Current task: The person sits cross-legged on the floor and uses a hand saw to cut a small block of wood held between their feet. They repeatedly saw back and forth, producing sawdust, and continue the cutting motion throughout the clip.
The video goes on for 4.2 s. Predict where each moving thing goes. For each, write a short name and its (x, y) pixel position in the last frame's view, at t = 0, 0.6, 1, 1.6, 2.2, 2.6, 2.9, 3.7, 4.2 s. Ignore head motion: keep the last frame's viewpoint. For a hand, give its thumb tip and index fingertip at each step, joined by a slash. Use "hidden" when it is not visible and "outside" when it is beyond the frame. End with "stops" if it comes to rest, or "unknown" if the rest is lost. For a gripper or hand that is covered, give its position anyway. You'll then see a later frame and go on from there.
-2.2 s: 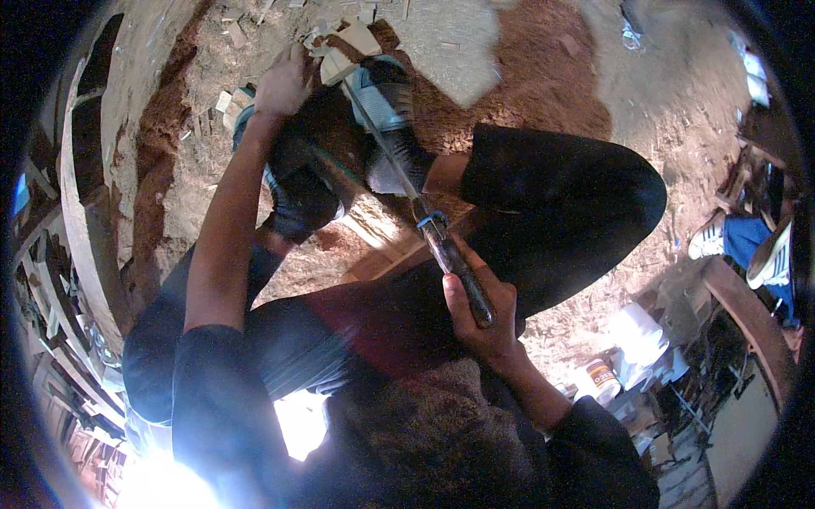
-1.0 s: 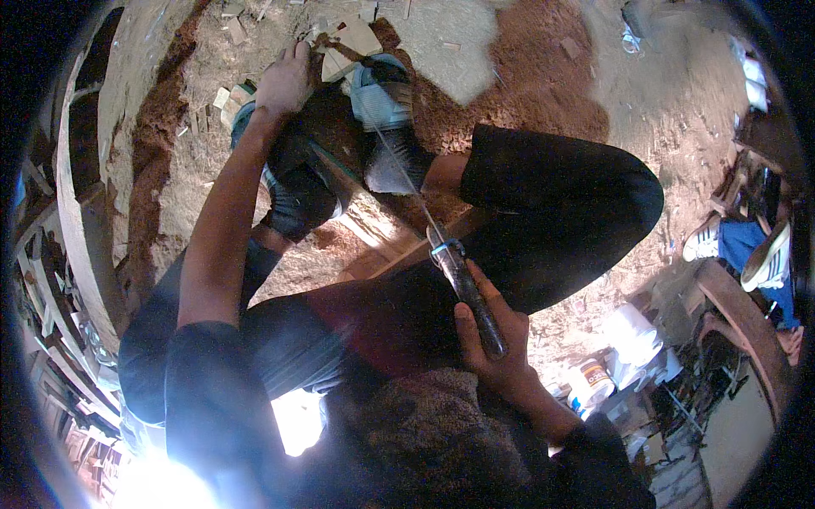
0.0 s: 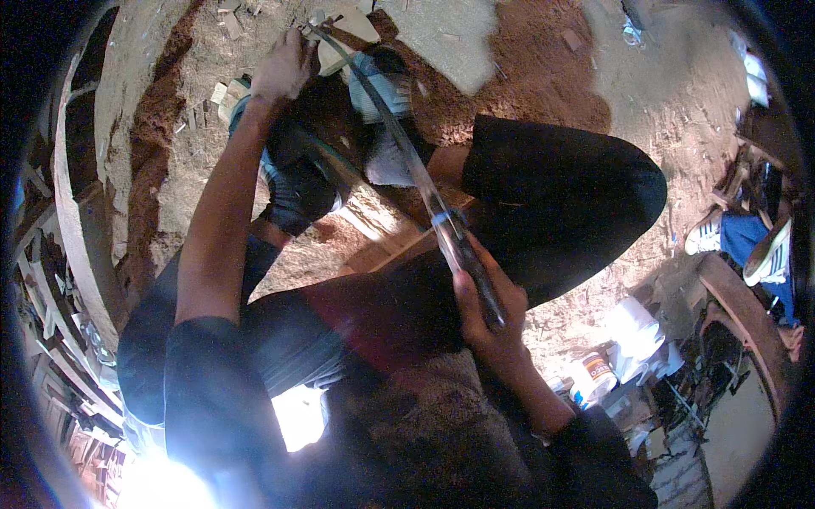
hand saw with dark handle and blue band: (428, 193) (423, 192) (422, 187) (403, 147) (394, 125) (398, 137) (396, 119) (351, 61) (372, 97)
left hand: (315, 47)/(298, 40) (307, 41)/(294, 33) (311, 33)/(300, 39) (318, 32)/(310, 48) (315, 34)/(308, 48) (314, 32)/(308, 48) (314, 34)/(308, 47) (322, 29)/(314, 47) (322, 31)/(316, 47)
right hand: (446, 275)/(463, 230) (451, 273)/(462, 228) (458, 264)/(464, 224) (439, 230)/(450, 194) (427, 202)/(429, 163) (426, 206)/(434, 171) (418, 175)/(423, 139) (373, 112)/(380, 84) (386, 140)/(396, 109)

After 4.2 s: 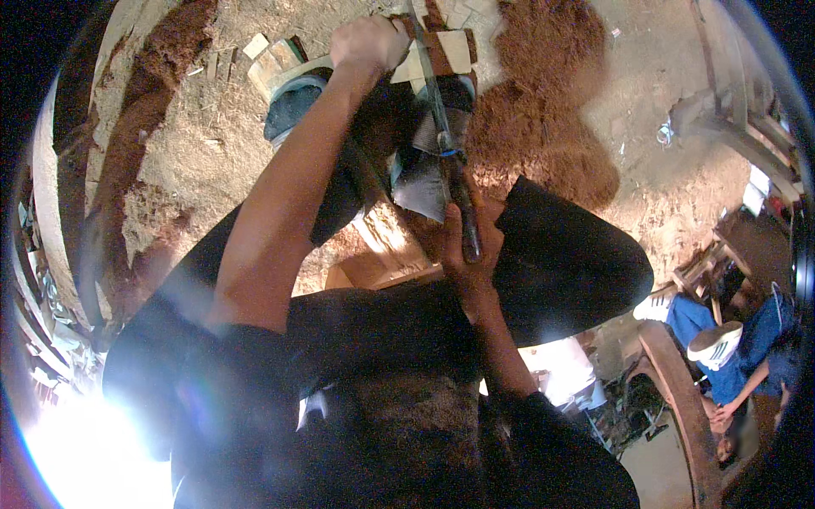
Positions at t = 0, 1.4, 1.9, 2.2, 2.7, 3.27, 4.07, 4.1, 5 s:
hand saw with dark handle and blue band: (444, 137) (439, 149) (431, 117) (442, 146) (421, 75) (446, 137) (440, 116) (441, 114) (451, 135)
right hand: (446, 190)/(463, 160) (436, 194)/(455, 159) (422, 172)/(444, 139) (425, 204)/(455, 165) (418, 149)/(433, 116) (447, 194)/(456, 169) (449, 197)/(456, 185) (448, 195)/(455, 184) (462, 197)/(472, 171)

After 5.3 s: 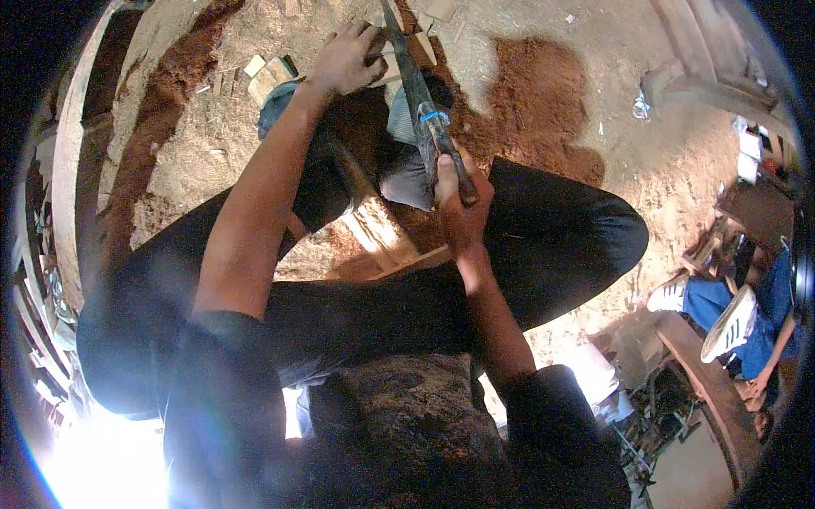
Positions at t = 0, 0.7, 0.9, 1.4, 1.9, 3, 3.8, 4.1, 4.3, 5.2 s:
hand saw with dark handle and blue band: (427, 104) (430, 107) (421, 106) (418, 106) (426, 104) (404, 113) (403, 119) (415, 95) (473, 69) (407, 72)
left hand: (380, 57)/(374, 30) (390, 71)/(371, 37) (391, 82)/(370, 42) (389, 78)/(369, 45) (387, 67)/(382, 42) (373, 35)/(358, 46) (374, 37)/(356, 48) (370, 40)/(352, 49) (363, 37)/(346, 46) (366, 33)/(350, 49)
right hand: (441, 159)/(441, 140) (437, 163)/(447, 139) (429, 163)/(435, 140) (429, 161)/(437, 139) (442, 157)/(450, 136) (409, 164)/(416, 143) (401, 149)/(416, 126) (419, 137)/(429, 116) (459, 124)/(458, 119) (413, 127)/(424, 105)

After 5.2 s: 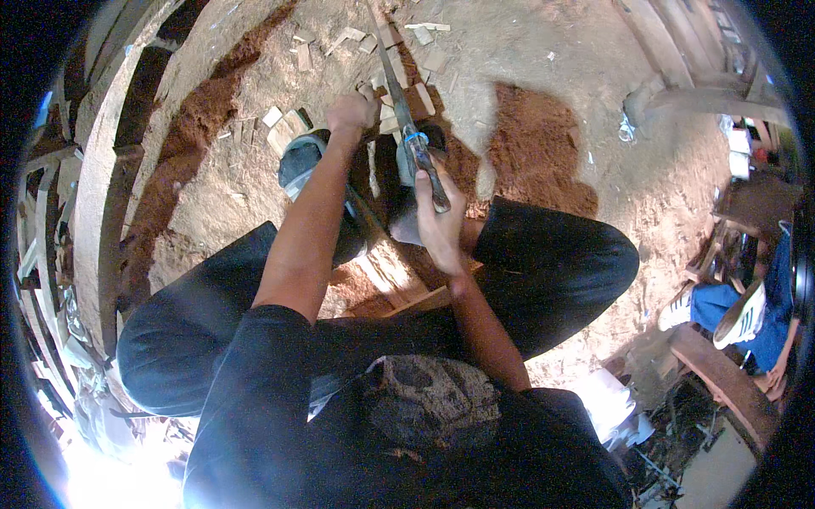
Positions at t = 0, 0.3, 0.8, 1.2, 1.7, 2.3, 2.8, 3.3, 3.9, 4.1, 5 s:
hand saw with dark handle and blue band: (409, 125) (403, 129) (398, 131) (398, 132) (394, 126) (395, 126) (398, 151) (392, 110) (387, 106) (387, 106) (399, 124)
right hand: (417, 174)/(425, 154) (413, 174)/(422, 155) (409, 177)/(416, 156) (406, 176)/(411, 159) (399, 173)/(407, 155) (401, 175)/(407, 159) (407, 187)/(411, 169) (398, 152)/(399, 139) (401, 140)/(403, 127) (400, 143)/(407, 128) (398, 163)/(404, 146)

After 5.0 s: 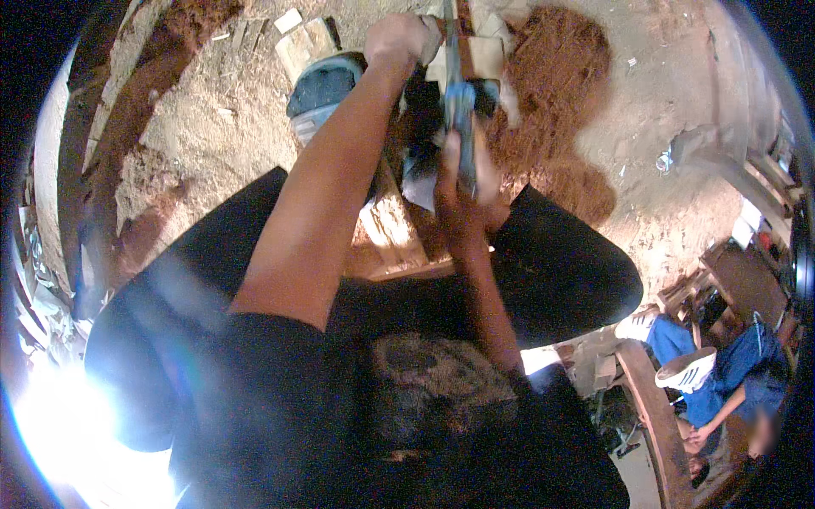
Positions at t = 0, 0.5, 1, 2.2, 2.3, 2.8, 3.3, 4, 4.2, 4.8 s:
hand saw with dark handle and blue band: (457, 84) (446, 106) (437, 42) (443, 74) (449, 134) (449, 108) (443, 64) (445, 59) (457, 125) (454, 96)
left hand: (419, 19)/(403, 30) (412, 20)/(390, 28) (405, 26)/(377, 33) (418, 20)/(393, 29) (419, 21)/(393, 30) (421, 20)/(396, 33) (419, 16)/(396, 33) (420, 22)/(395, 39) (425, 28)/(402, 35) (413, 17)/(390, 30)
right hand: (444, 134)/(454, 111) (430, 152)/(448, 123) (415, 101)/(432, 83) (442, 132)/(459, 106) (449, 175)/(466, 150) (439, 151)/(449, 129) (439, 133)/(442, 116) (432, 128)/(436, 114) (453, 175)/(449, 176) (439, 153)/(452, 125)

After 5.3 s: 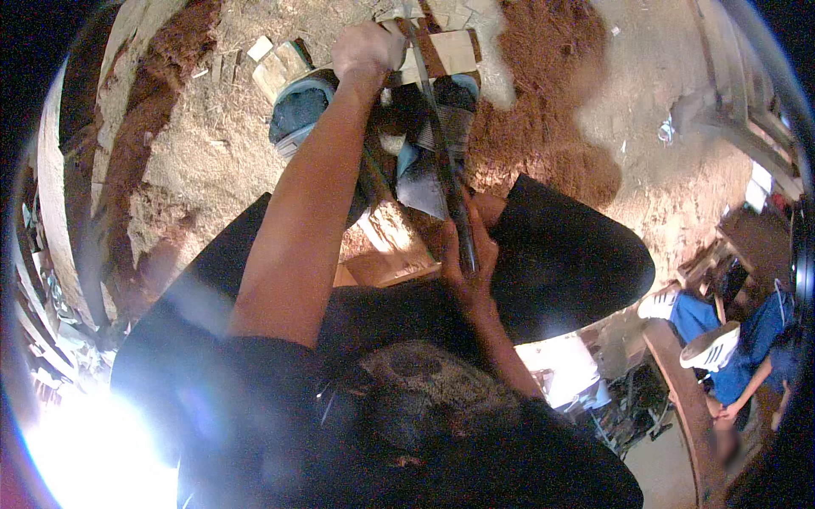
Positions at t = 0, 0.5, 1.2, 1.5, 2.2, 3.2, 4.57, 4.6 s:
hand saw with dark handle and blue band: (441, 148) (443, 95) (443, 129) (446, 104) (427, 90) (432, 104) (438, 147) (447, 160)
right hand: (438, 162)/(448, 136) (441, 157)/(449, 132) (442, 177)/(456, 148) (441, 164)/(448, 146) (419, 144)/(439, 117) (430, 177)/(435, 156) (433, 177)/(445, 151) (438, 184)/(451, 158)

